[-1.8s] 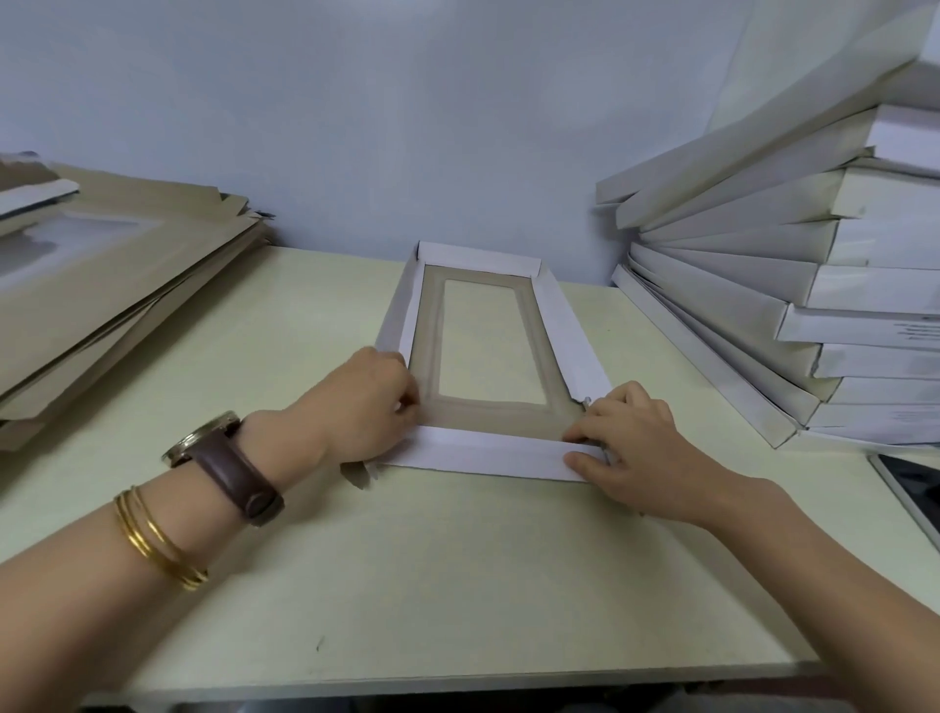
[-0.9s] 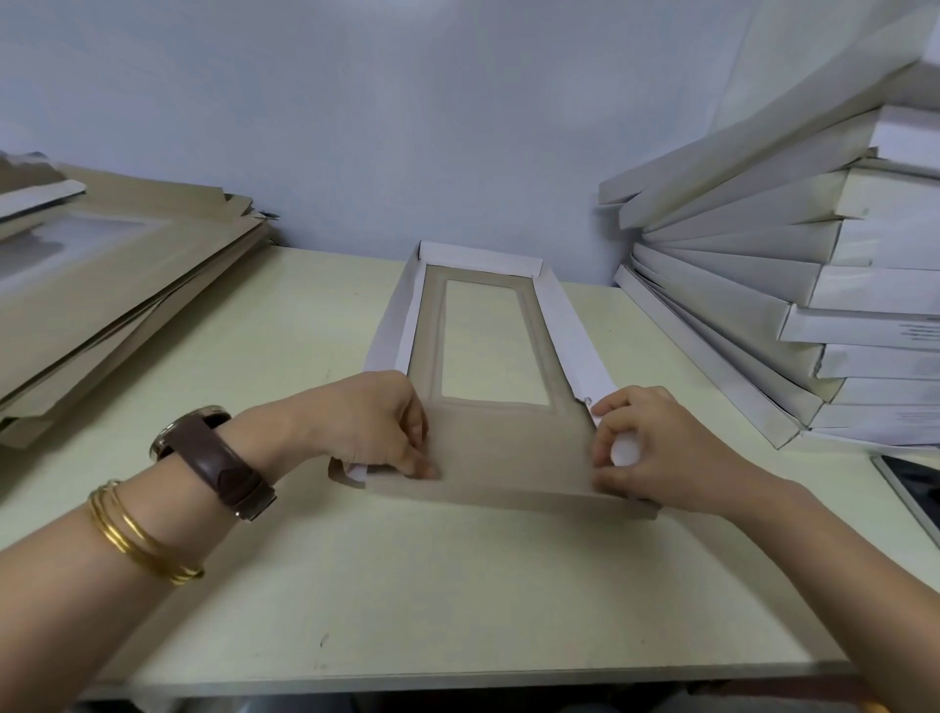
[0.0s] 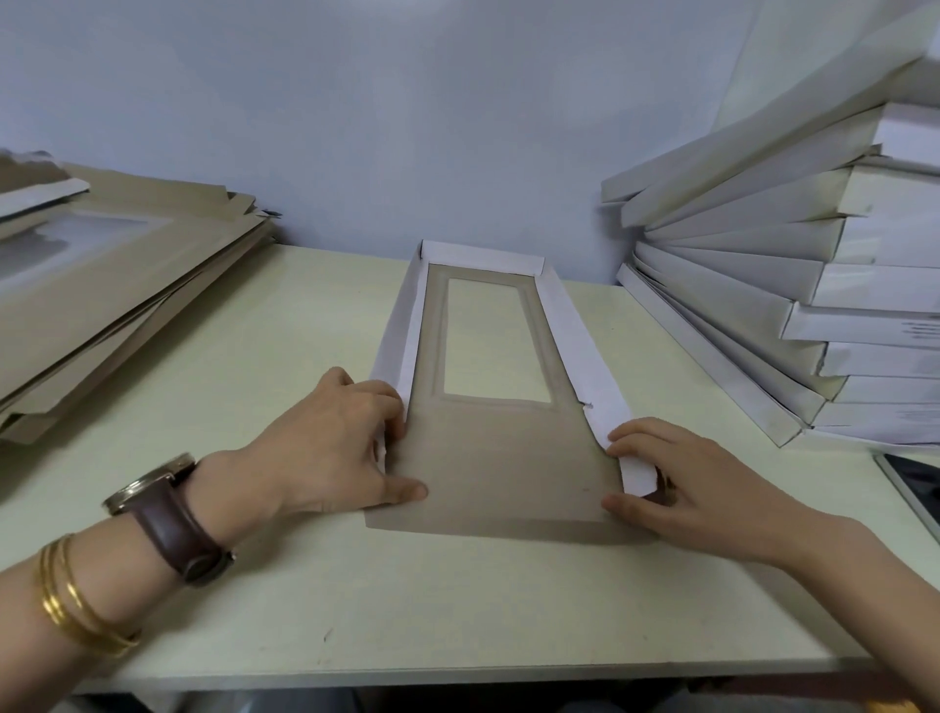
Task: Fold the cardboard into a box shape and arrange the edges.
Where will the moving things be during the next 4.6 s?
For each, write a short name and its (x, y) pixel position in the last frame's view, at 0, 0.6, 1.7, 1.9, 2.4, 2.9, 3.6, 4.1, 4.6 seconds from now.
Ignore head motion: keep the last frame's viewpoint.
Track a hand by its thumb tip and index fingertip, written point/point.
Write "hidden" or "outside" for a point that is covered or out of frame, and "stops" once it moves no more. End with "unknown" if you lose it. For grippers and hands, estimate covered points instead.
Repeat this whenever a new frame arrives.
white cardboard box with window: (493, 368) (495, 366) (503, 369) (502, 369) (498, 368) (498, 368) (497, 362) (482, 352) (486, 350)
left hand: (431, 493)/(401, 444) (428, 494)/(394, 457) (422, 501)/(403, 458) (420, 501)/(400, 457) (428, 495)/(402, 448) (385, 440)/(397, 441) (411, 404)/(410, 393) (406, 392)/(400, 398) (411, 403)/(407, 398)
right hand: (606, 496)/(607, 463) (655, 504)/(621, 485) (638, 491)/(637, 505) (623, 453)/(660, 470) (606, 438)/(610, 452) (620, 454)/(609, 460) (626, 446)/(598, 447) (607, 418)/(578, 423) (601, 415)/(586, 419)

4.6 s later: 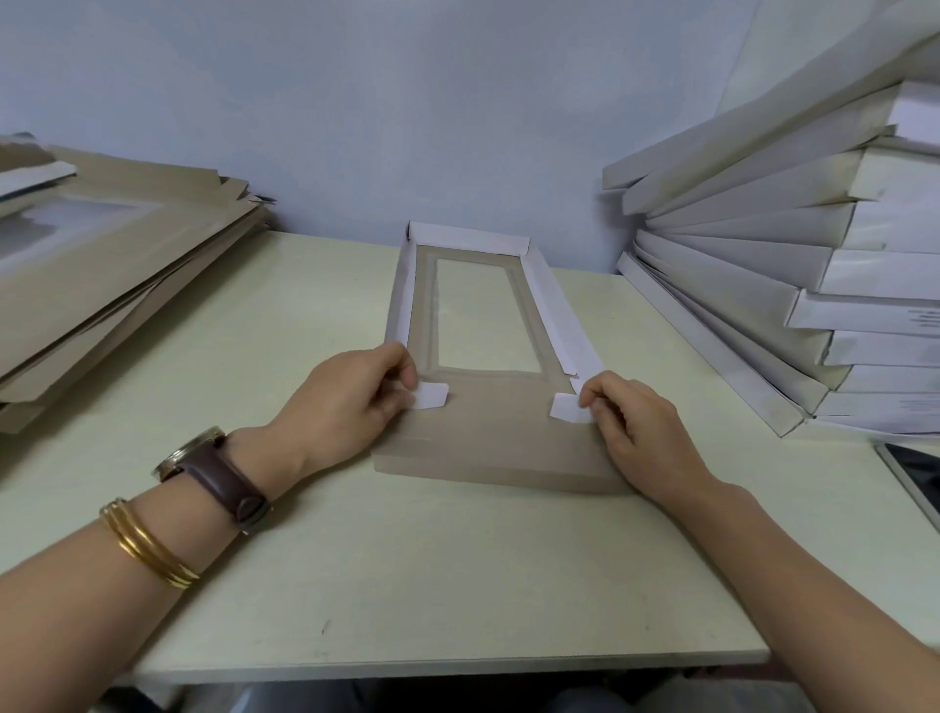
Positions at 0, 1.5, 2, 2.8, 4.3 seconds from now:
left hand: (410, 391)/(406, 386) (411, 384)/(403, 369) (409, 369)/(407, 335) (423, 395)/(432, 373) (457, 389)/(448, 406)
right hand: (603, 405)/(588, 408) (590, 403)/(604, 393) (604, 382)/(627, 362) (580, 403)/(573, 394) (568, 404)/(573, 420)

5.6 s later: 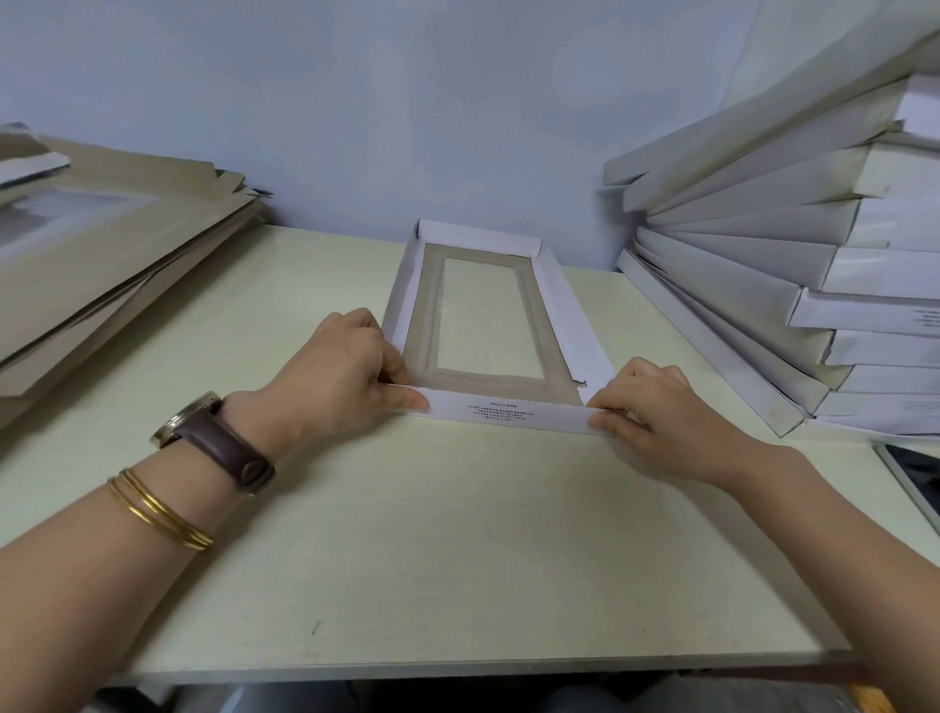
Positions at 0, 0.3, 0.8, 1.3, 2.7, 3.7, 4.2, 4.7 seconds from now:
right hand: (594, 409)/(599, 426) (590, 411)/(598, 423) (589, 383)/(600, 397) (582, 386)/(594, 366) (585, 379)/(582, 371) (609, 378)/(590, 379) (612, 395)/(612, 385) (617, 400)/(609, 393)

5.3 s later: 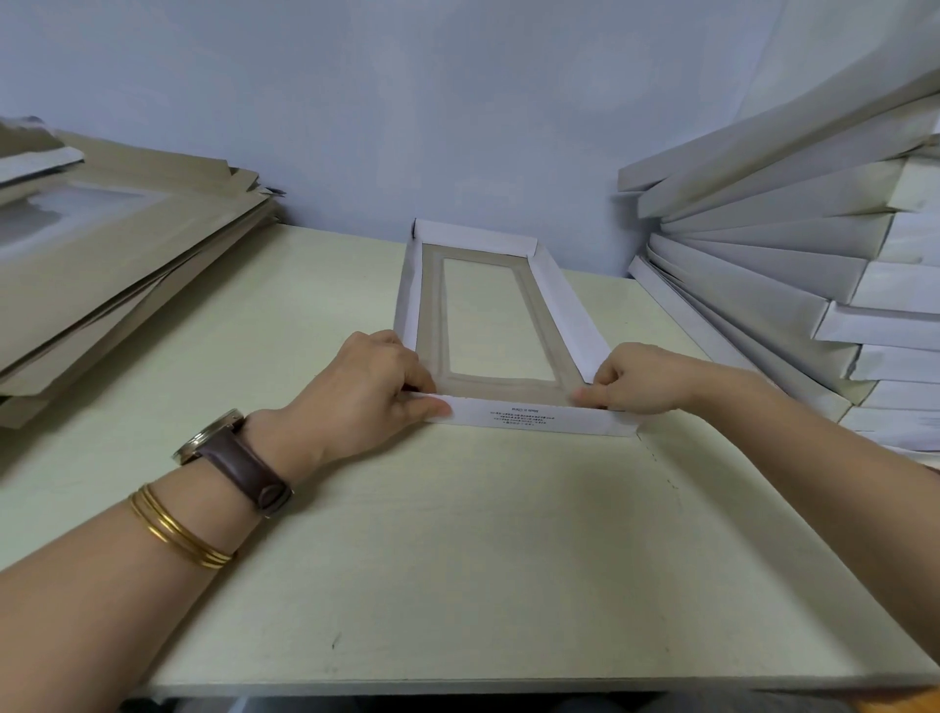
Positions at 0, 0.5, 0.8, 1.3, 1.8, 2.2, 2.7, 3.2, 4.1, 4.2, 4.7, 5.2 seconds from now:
left hand: (454, 399)/(436, 398) (452, 395)/(422, 398) (455, 401)/(433, 407) (433, 379)/(408, 350) (401, 371)/(401, 366) (424, 376)/(414, 366) (412, 374)/(403, 374) (396, 381)/(402, 373) (429, 413)/(400, 413) (429, 412)/(397, 412) (432, 410)/(404, 410) (452, 376)/(395, 402)
right hand: (573, 393)/(625, 390) (518, 413)/(524, 416) (487, 403)/(504, 414) (488, 399)/(508, 415) (488, 401)/(511, 418) (487, 404)/(511, 418) (489, 403)/(509, 420) (487, 403)/(512, 419) (509, 404)/(528, 415) (531, 388)/(558, 417) (607, 384)/(656, 403) (638, 400)/(644, 411)

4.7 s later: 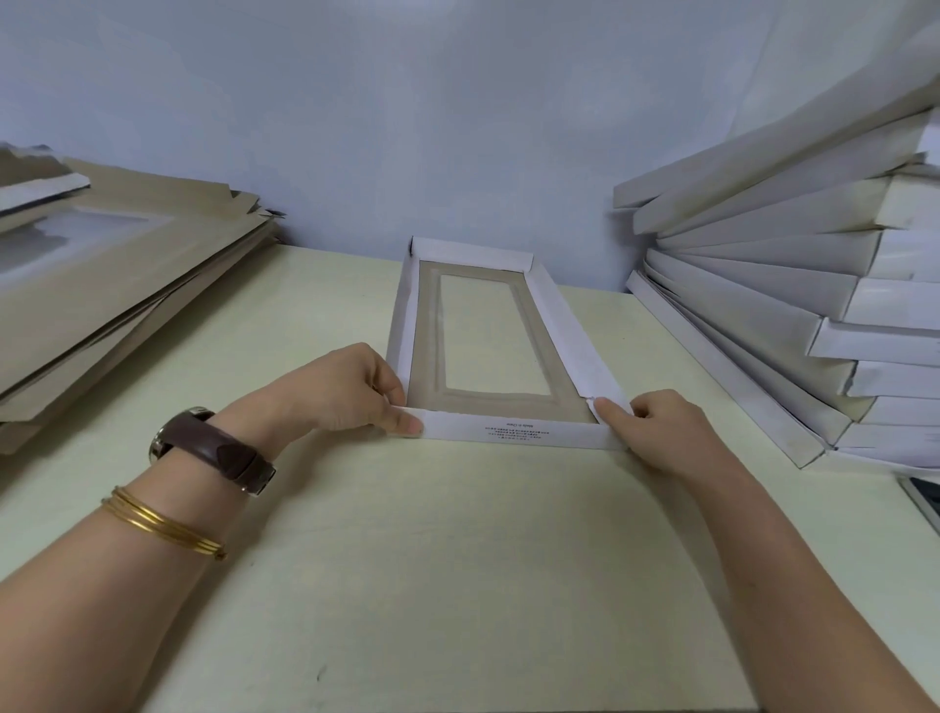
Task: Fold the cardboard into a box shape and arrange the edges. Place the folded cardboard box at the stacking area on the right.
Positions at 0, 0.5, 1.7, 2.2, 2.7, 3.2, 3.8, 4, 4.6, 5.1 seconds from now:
white cardboard box with window: (492, 341) (492, 343) (559, 278) hidden hidden hidden hidden hidden hidden hidden
left hand: (426, 430)/(397, 430) (444, 396)/(388, 422) (381, 318)/(400, 324) unknown
right hand: (602, 401)/(651, 421) (635, 418)/(640, 429) (735, 301)/(718, 309) unknown

